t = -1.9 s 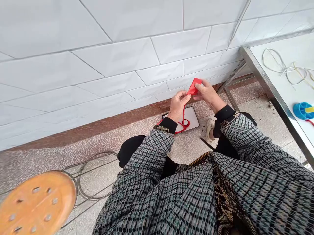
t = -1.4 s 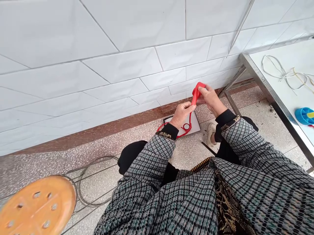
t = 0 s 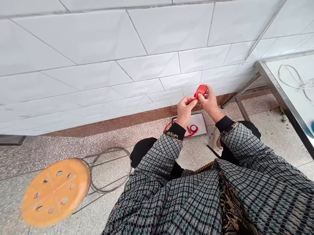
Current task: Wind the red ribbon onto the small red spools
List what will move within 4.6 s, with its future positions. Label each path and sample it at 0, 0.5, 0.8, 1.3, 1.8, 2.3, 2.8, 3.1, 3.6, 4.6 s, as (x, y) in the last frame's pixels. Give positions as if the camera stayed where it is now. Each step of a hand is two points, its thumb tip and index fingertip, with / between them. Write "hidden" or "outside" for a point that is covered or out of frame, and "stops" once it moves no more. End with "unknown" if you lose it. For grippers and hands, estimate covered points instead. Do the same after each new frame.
red ribbon spool: (203, 91) (204, 92) (204, 92) (199, 96) (199, 98) (198, 103) (198, 105) (194, 102) (197, 101) (201, 99)
loose red ribbon: (189, 129) (190, 120) (190, 120) (188, 125) (189, 123) (186, 129) (187, 128) (188, 123) (189, 123) (193, 119)
left hand: (198, 100)/(194, 101) (198, 105)/(193, 106) (196, 109)/(192, 108) (196, 109)/(194, 109) (197, 109)/(189, 115) (196, 110)/(190, 114) (200, 113)/(188, 117) (195, 108)/(185, 113) (196, 105)/(188, 111) (194, 106)/(185, 111)

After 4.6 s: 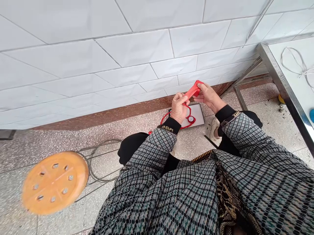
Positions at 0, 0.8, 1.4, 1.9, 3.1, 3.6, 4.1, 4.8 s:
red ribbon spool: (197, 88) (198, 88) (195, 92) (193, 96) (213, 75) (236, 68) (225, 70) (229, 68)
loose red ribbon: (189, 110) (190, 111) (182, 119) (183, 118) (188, 93) (172, 104) (155, 115) (199, 105)
left hand: (190, 96)/(181, 101) (197, 99)/(193, 102) (194, 102)/(187, 83) (195, 106)/(193, 88) (185, 101)/(183, 98) unknown
right hand: (196, 83)/(196, 85) (196, 81)/(196, 85) (194, 82)/(191, 94) (191, 84)/(189, 96) (217, 67)/(213, 71) (239, 61)/(232, 68) (227, 66)/(224, 67) (226, 64)/(229, 59)

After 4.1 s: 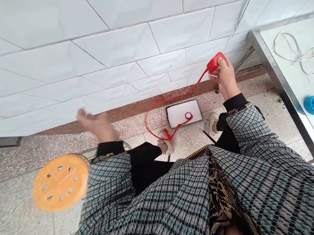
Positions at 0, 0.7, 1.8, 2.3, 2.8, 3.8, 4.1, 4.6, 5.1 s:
red ribbon spool: (216, 63) (220, 60) (198, 67) (198, 66) (189, 72) (189, 78) (190, 78) (190, 79) (188, 84)
loose red ribbon: (148, 114) (193, 101) (185, 111) (191, 108) (187, 109) (179, 113) (176, 120) stops
left hand: (112, 110)/(106, 95) (185, 117)/(188, 108) (187, 85)/(184, 79) (194, 77)/(190, 79) unknown
right hand: (218, 58)/(215, 59) (216, 56)/(221, 50) (195, 65)/(199, 59) (189, 68)/(193, 58) (184, 74)/(187, 63) (189, 68)/(189, 77) (190, 68)/(190, 77) (191, 68)/(189, 78) (188, 72)/(185, 85)

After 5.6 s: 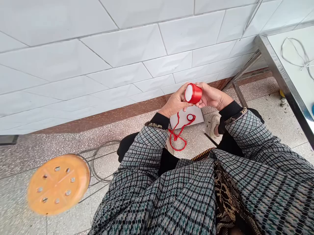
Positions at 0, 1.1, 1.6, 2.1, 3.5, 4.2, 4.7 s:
red ribbon spool: (193, 93) (198, 82) (195, 87) (195, 91) (196, 86) (198, 84) (196, 91)
loose red ribbon: (177, 125) (185, 119) (185, 118) (178, 128) (186, 118) (185, 119) (184, 121)
left hand: (195, 106)/(192, 87) (191, 94)/(189, 99) (195, 96)/(189, 105) (196, 100)/(184, 104) (194, 95)/(188, 96) (194, 98)/(190, 106) (191, 100)/(184, 104)
right hand: (191, 80)/(188, 94) (195, 76)/(197, 77) (196, 75)/(192, 86) (193, 78)/(189, 94) (193, 76)/(193, 82) (199, 73)/(194, 82) (195, 77)/(190, 91)

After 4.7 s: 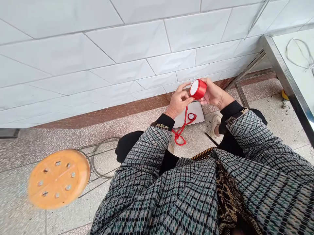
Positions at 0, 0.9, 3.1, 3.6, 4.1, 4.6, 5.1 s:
red ribbon spool: (198, 89) (192, 88) (223, 70) (205, 71) (195, 72) (193, 73) (195, 77)
loose red ribbon: (185, 119) (185, 117) (137, 96) (194, 85) (181, 104) (187, 104) (187, 105)
right hand: (197, 76)/(193, 90) (191, 80)/(189, 84) (225, 60)/(221, 64) (205, 62)/(204, 65) (192, 67)/(195, 65) (186, 70)/(190, 62) (190, 73)/(195, 70)

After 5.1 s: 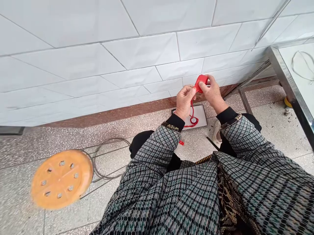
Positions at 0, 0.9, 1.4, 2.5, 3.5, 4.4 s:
red ribbon spool: (201, 84) (203, 85) (203, 85) (202, 86) (202, 96) (198, 91)
loose red ribbon: (192, 111) (194, 110) (192, 110) (192, 112) (189, 121) (191, 114)
left hand: (197, 86)/(192, 93) (199, 91)/(196, 95) (197, 96)/(191, 97) (198, 94)/(192, 105) (201, 102)/(190, 106) (198, 97)/(189, 104)
right hand: (197, 80)/(201, 77) (200, 79)/(202, 80) (201, 76)/(202, 82) (204, 77)/(202, 84) (199, 82)/(194, 99) (192, 84)/(193, 90)

